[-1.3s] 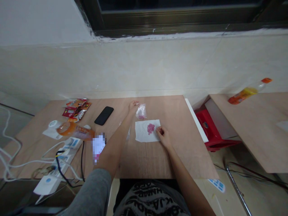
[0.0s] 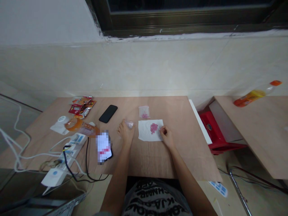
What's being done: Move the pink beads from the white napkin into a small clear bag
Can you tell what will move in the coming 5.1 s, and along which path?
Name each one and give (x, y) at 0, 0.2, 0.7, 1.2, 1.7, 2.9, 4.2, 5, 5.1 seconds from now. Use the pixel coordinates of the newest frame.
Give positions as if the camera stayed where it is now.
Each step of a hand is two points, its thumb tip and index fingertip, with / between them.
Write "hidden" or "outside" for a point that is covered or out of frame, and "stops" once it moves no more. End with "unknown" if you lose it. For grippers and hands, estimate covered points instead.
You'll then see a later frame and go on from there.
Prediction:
small clear zip bag: (129, 125) (128, 126) (144, 130) (145, 132) stops
left hand: (133, 125)/(123, 120) (132, 125)/(122, 119) (148, 133)/(144, 121) (150, 135)/(143, 124) (150, 135)/(144, 124) (151, 137)/(147, 125) stops
right hand: (160, 130)/(160, 130) (160, 130)/(160, 130) (159, 130)/(159, 130) (152, 133)/(154, 135) (153, 134)/(153, 135) (154, 132)/(153, 132) stops

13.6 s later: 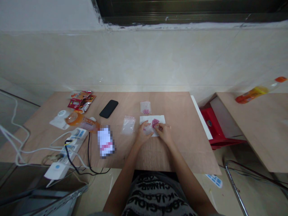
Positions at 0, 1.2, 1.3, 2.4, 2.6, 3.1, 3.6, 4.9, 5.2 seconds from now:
right hand: (155, 127)/(155, 127) (155, 127)/(155, 127) (155, 128)/(155, 128) (155, 128)/(155, 128) (155, 128)/(155, 127) (154, 127)/(153, 128) (160, 122)/(159, 121) unknown

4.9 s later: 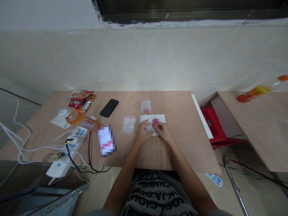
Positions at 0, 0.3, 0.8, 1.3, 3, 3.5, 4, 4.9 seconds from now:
small clear zip bag: (148, 128) (149, 128) (148, 128) (149, 129) (153, 134) (154, 133) (155, 135) (146, 105)
left hand: (153, 132)/(148, 120) (153, 132)/(148, 120) (153, 131)/(149, 120) (151, 131)/(146, 121) (153, 129)/(148, 124) (151, 129)/(150, 124) (154, 130)/(153, 124) (144, 99)/(144, 96)

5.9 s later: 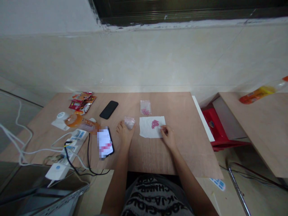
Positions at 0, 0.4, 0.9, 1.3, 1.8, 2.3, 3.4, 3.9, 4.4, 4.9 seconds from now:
small clear zip bag: (130, 123) (129, 123) (140, 127) (145, 128) (146, 129) stops
left hand: (134, 124)/(124, 121) (134, 123)/(124, 120) (144, 127)/(139, 120) (149, 131)/(146, 123) (150, 132)/(147, 123) stops
right hand: (161, 129)/(161, 128) (161, 129)/(161, 128) (161, 129)/(161, 129) (160, 128)/(160, 127) (155, 129)/(155, 128) stops

